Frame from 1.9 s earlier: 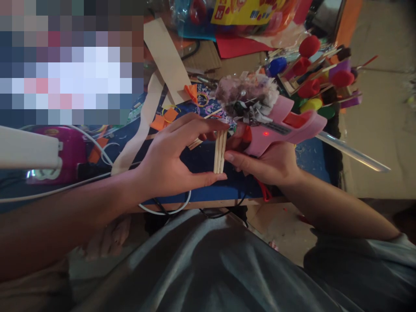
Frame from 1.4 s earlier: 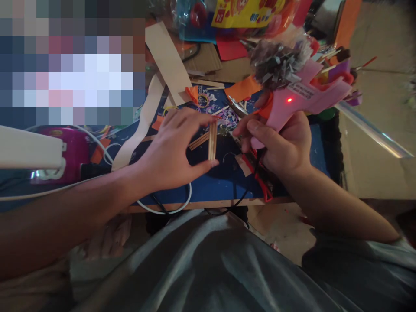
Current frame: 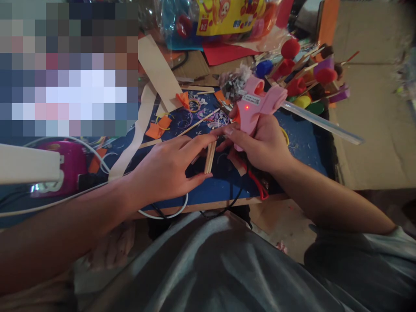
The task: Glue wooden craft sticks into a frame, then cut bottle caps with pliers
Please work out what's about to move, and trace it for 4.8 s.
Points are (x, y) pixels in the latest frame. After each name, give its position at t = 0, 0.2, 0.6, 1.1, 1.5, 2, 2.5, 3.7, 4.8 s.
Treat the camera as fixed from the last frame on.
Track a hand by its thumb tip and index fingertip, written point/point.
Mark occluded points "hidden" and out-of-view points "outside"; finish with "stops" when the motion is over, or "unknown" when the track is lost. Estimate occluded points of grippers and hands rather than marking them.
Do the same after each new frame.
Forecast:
pink hot glue gun: (252, 101) (243, 107) (236, 113) (260, 99) (289, 90) (295, 99) (287, 98) (283, 107) (296, 88)
panel of three wooden sticks: (210, 157) (209, 157) (214, 162) (206, 147) (205, 152) (206, 154) (211, 160) (218, 176) (226, 142)
panel of three wooden sticks: (191, 146) (191, 146) (191, 146) (191, 146) (191, 146) (191, 146) (191, 146) (191, 146) (204, 151)
left hand: (206, 170)/(216, 138) (206, 171)/(219, 137) (210, 175)/(221, 143) (210, 170)/(212, 127) (216, 186)/(217, 129) (213, 185)/(214, 128) (218, 192)/(223, 135) (217, 207)/(237, 150) (204, 165)/(203, 136)
right hand: (214, 133)/(227, 120) (210, 141)/(222, 129) (207, 145)/(221, 143) (217, 139)/(231, 122) (233, 121)/(244, 110) (218, 138)/(238, 121) (221, 135)/(235, 128) (216, 141)/(233, 132) (237, 127)/(252, 109)

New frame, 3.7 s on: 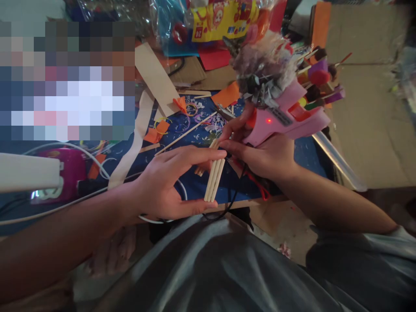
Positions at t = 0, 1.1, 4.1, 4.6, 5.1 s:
pink hot glue gun: (276, 111) (287, 93) (266, 127) (263, 137) (266, 140)
panel of three wooden sticks: (214, 179) (222, 146) (204, 154) (207, 165) (211, 164)
panel of three wooden sticks: (202, 169) (202, 154) (199, 151) stops
left hand: (215, 210)/(232, 154) (203, 168)/(201, 139) (205, 162)/(186, 182) (213, 167)/(202, 180) (218, 171)/(209, 175)
right hand: (212, 145)/(229, 136) (231, 132)/(247, 113) (213, 147)/(219, 139) (210, 154)/(216, 148) (209, 161)/(214, 157)

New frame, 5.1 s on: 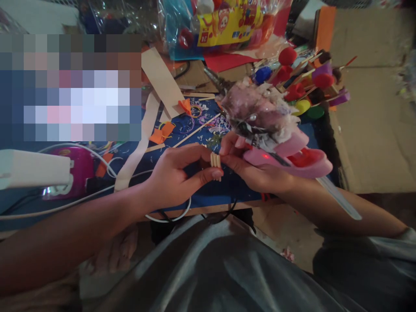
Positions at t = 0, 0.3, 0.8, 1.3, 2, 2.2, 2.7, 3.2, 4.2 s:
pink hot glue gun: (270, 141) (272, 136) (278, 133) (273, 124) (271, 123) (279, 128) (268, 140) (255, 135) (263, 120)
left hand: (223, 171)/(213, 175) (215, 167)/(212, 163) (215, 165)/(215, 167) (208, 162)/(220, 166) (202, 163)/(218, 162) (206, 165)/(217, 163) (211, 165)/(217, 165) (206, 159)/(207, 164) (202, 153)/(213, 156)
right hand: (214, 161)/(219, 157) (222, 160)/(234, 156) (221, 163)/(245, 153) (219, 160)/(242, 143) (222, 145)/(238, 137) (226, 157)/(244, 145) (221, 165)/(240, 162) (215, 153)/(231, 156) (220, 147)/(235, 137)

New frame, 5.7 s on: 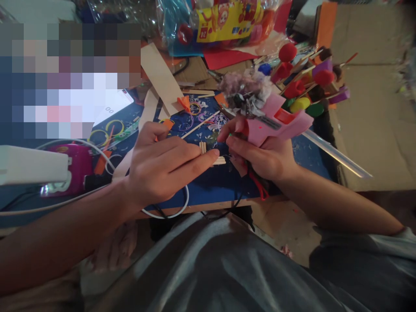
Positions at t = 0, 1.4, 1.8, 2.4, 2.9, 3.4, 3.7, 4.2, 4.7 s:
pink hot glue gun: (265, 120) (251, 140) (257, 130) (268, 112) (276, 100) (259, 112) (261, 114) (256, 116) (249, 121)
panel of three wooden sticks: (218, 161) (214, 159) (206, 147) (215, 139) (235, 133) (230, 145) (227, 146) (222, 148) (218, 153)
panel of three wooden sticks: (203, 150) (203, 150) (203, 150) (203, 154) (203, 151) (202, 137) (201, 136) (202, 146) (204, 146)
left hand: (198, 157)/(216, 161) (206, 153)/(205, 163) (205, 148)/(209, 149) (216, 168)/(210, 135) (205, 165)/(206, 137) (209, 154)/(206, 118) (207, 154)/(204, 117) (212, 150)/(206, 133) (205, 148)/(217, 143)
right hand: (223, 139)/(234, 135) (215, 150)/(223, 153) unknown

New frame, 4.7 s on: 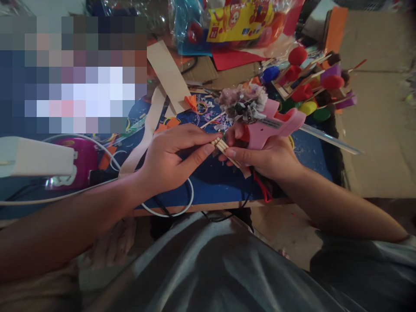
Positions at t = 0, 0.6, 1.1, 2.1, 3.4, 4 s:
pink hot glue gun: (261, 121) (271, 124) (271, 125) (258, 135) hidden (280, 131)
panel of three wooden sticks: (227, 153) (225, 154) (225, 157) (229, 164) hidden (237, 150)
panel of three wooden sticks: (214, 145) (216, 151) (216, 156) (212, 154) (212, 146) (211, 144)
left hand: (214, 147)/(226, 143) (221, 159)/(226, 148) (220, 162)/(226, 156) (217, 157)/(217, 153) (221, 151)/(216, 139) (221, 150)/(217, 140)
right hand: (221, 154)/(237, 141) (227, 161)/(244, 140) (224, 174)/(242, 142) (222, 170)/(239, 155) unknown

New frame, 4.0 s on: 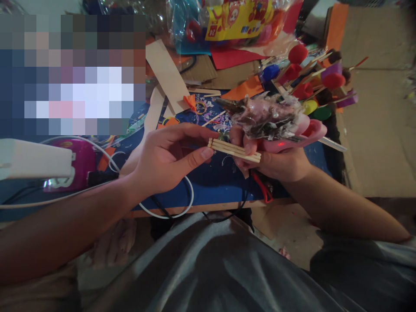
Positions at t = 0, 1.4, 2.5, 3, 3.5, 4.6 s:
pink hot glue gun: (280, 132) (267, 117) (283, 105) (271, 113) (266, 118) (254, 129)
panel of three wooden sticks: (236, 151) (238, 140) (242, 129) (234, 137) (228, 141) (223, 150)
panel of three wooden sticks: (210, 145) (206, 148) (210, 145) (208, 148) (201, 147) (208, 150)
left hand: (219, 151)/(216, 140) (222, 145)/(204, 137) (213, 152)/(217, 140) (228, 157)/(216, 150) (215, 148)/(215, 146) (215, 157)/(226, 146)
right hand: (246, 161)/(245, 158) (232, 135)/(234, 136) (237, 122)/(248, 119) (230, 134)/(239, 130) (225, 138)/(232, 138) (217, 152)/(228, 148)

